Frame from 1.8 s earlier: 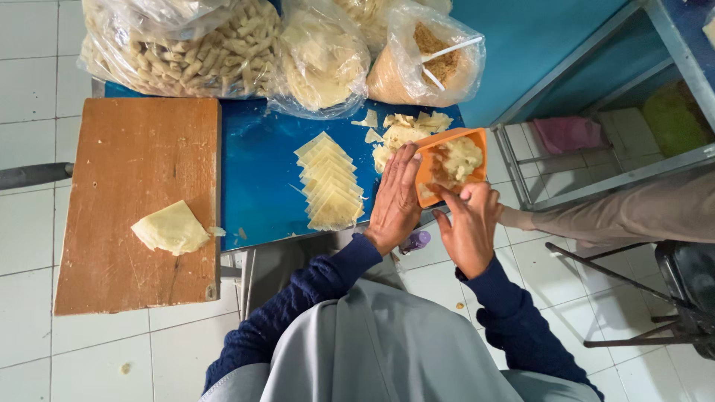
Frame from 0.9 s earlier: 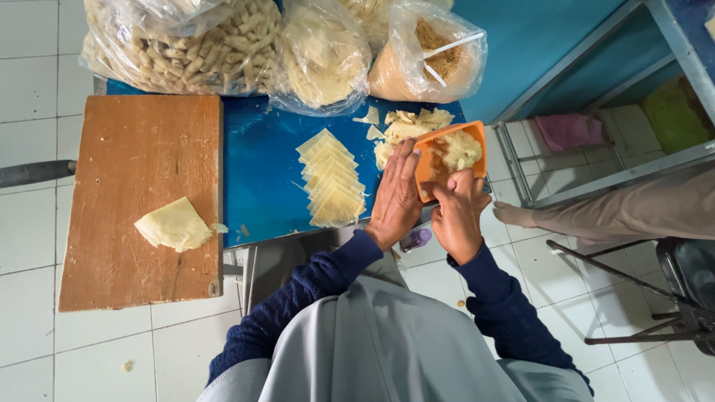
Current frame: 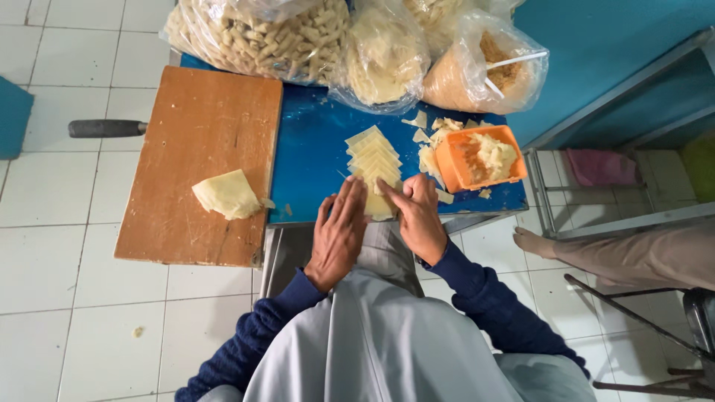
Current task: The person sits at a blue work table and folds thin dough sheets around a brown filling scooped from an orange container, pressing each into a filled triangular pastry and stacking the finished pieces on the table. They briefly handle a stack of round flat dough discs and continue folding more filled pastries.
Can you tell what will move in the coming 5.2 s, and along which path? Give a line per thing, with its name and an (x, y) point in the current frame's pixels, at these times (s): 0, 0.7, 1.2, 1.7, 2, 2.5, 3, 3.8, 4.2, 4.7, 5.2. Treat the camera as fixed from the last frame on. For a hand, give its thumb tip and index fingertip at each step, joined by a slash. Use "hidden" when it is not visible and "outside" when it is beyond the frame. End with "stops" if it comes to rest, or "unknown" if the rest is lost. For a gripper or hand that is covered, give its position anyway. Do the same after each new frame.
left hand: (366, 217)/(363, 185) (371, 221)/(369, 190) (382, 218)/(370, 203) (385, 212)/(370, 193) (381, 208)/(372, 183) (382, 193)/(370, 157) (384, 187)/(369, 159) (386, 181)/(371, 161) (386, 180)/(373, 165) (388, 177)/(372, 160) (390, 175)/(373, 159)
right hand: (406, 208)/(378, 176) (415, 211)/(378, 189) (412, 193)/(380, 167) (405, 186)/(377, 157) (407, 183)/(388, 153) (412, 180)/(378, 154) (411, 156)/(388, 133) (414, 145)/(391, 120) (404, 160)/(377, 136) (446, 161)/(434, 129) (478, 192)/(472, 179)

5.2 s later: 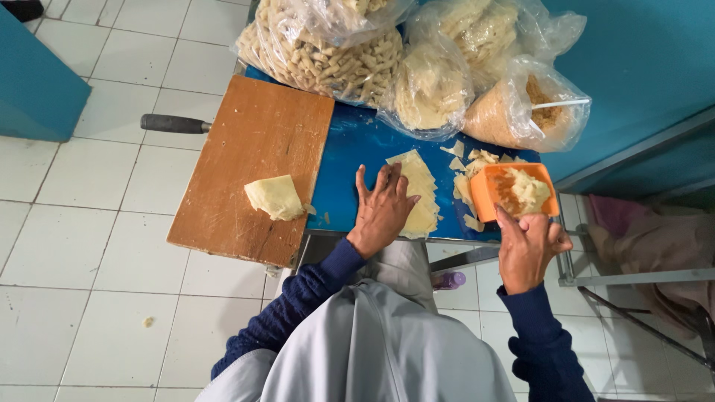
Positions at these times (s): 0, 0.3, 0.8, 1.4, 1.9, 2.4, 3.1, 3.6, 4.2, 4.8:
white plastic spoon: (554, 104) (554, 104) (554, 104) (539, 105) (533, 110) (529, 139) (524, 123) (520, 134) (485, 177) (424, 219)
left hand: (417, 197)/(402, 180) (404, 200)/(401, 178) (396, 242)/(401, 223) (393, 240)/(399, 226) (397, 242)/(399, 227) (467, 171)/(513, 138) (460, 168)/(480, 144) (476, 172)/(482, 144) (409, 198)/(410, 183) (391, 228)/(380, 219)
right hand: (501, 223)/(497, 210) (497, 222)/(499, 216) (436, 242)/(411, 208) (565, 117)/(559, 108) (549, 110)/(552, 114) (540, 144)/(538, 138) (536, 138)/(534, 133) (532, 141)/(530, 134) (503, 192)/(496, 182) (442, 227)/(439, 221)

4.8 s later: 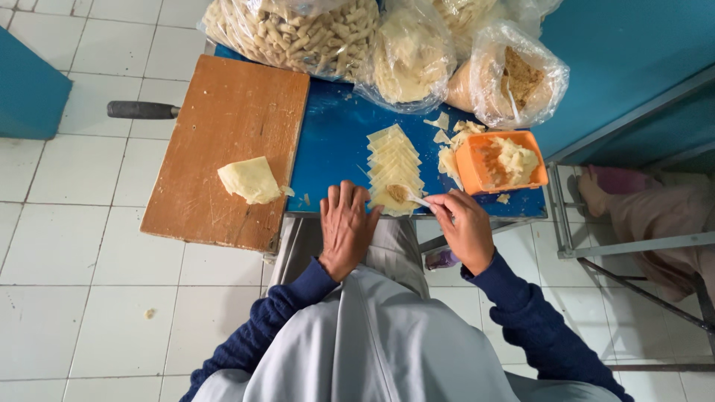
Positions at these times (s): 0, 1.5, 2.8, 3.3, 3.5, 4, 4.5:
white plastic spoon: (413, 198) (514, 100) stops
left hand: (380, 209)/(368, 200) (392, 214)/(393, 201) (393, 218)/(391, 202) (388, 197)/(393, 191) (388, 203)/(392, 197) (396, 195)/(394, 191) (388, 193)/(386, 192)
right hand: (433, 205)/(429, 198) (490, 147)/(486, 139) (406, 210)/(408, 199) (407, 197)/(409, 191) stops

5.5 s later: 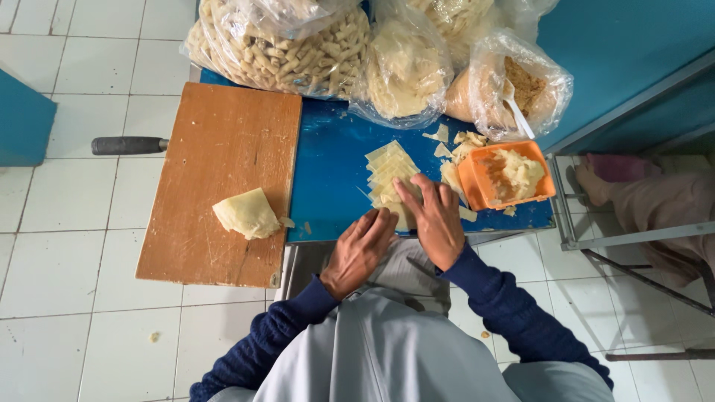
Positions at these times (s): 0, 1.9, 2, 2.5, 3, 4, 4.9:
white plastic spoon: (517, 111) (517, 111) (517, 111) (509, 102) (505, 104) (515, 126) (419, 214)
left hand: (390, 239)/(393, 213) (399, 240)/(404, 214) (399, 240)/(404, 214) (390, 239)/(398, 214) (388, 238)/(397, 213) (377, 215)/(370, 216) (376, 216)/(374, 205)
right hand: (420, 206)/(396, 179) outside (508, 37)/(512, 40) (517, 114)/(517, 105) (515, 114)/(512, 103) (529, 144)/(521, 131) (442, 227)/(428, 211)

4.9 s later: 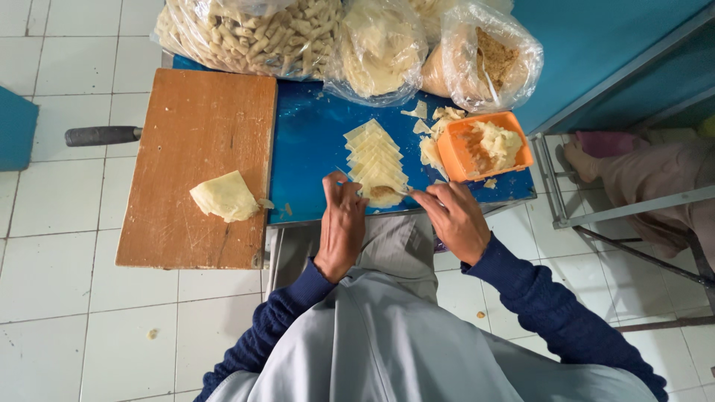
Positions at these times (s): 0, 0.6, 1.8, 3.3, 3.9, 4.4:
white plastic spoon: (403, 193) (407, 190) (500, 99) stops
left hand: (362, 199)/(360, 189) (365, 196)/(367, 194) (380, 205)/(378, 190) (385, 215)/(381, 190) (371, 202)/(377, 193) (372, 199)/(375, 192)
right hand: (429, 207)/(414, 191) (437, 199)/(424, 189) (461, 130)/(458, 121) (404, 197)/(397, 187) (393, 183)/(391, 180) (390, 196)/(387, 188)

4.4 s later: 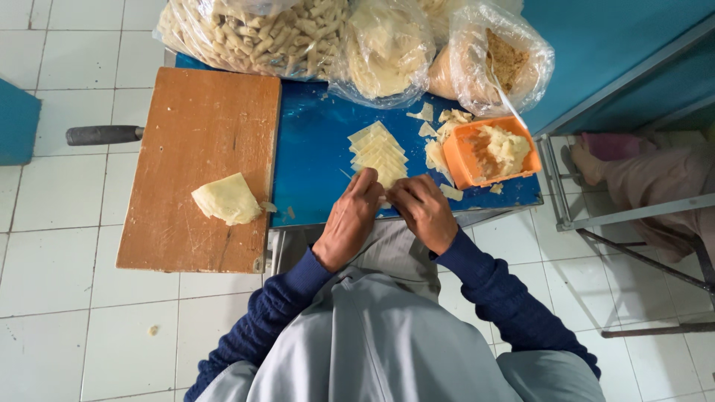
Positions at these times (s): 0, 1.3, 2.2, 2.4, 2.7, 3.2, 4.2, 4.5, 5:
white plastic spoon: (508, 103) (508, 103) (508, 103) (508, 103) (508, 103) (515, 86) (520, 85) (507, 97) (511, 98)
left hand: (375, 201)/(378, 194) (388, 219)/(386, 191) (399, 224)/(400, 191) (398, 225)/(401, 193) (394, 224)/(398, 194) (387, 225)/(392, 195) (383, 227)/(389, 197) (383, 226)/(390, 197) (371, 207)/(368, 191)
right hand: (394, 199)/(390, 190) (408, 185)/(387, 158) unknown

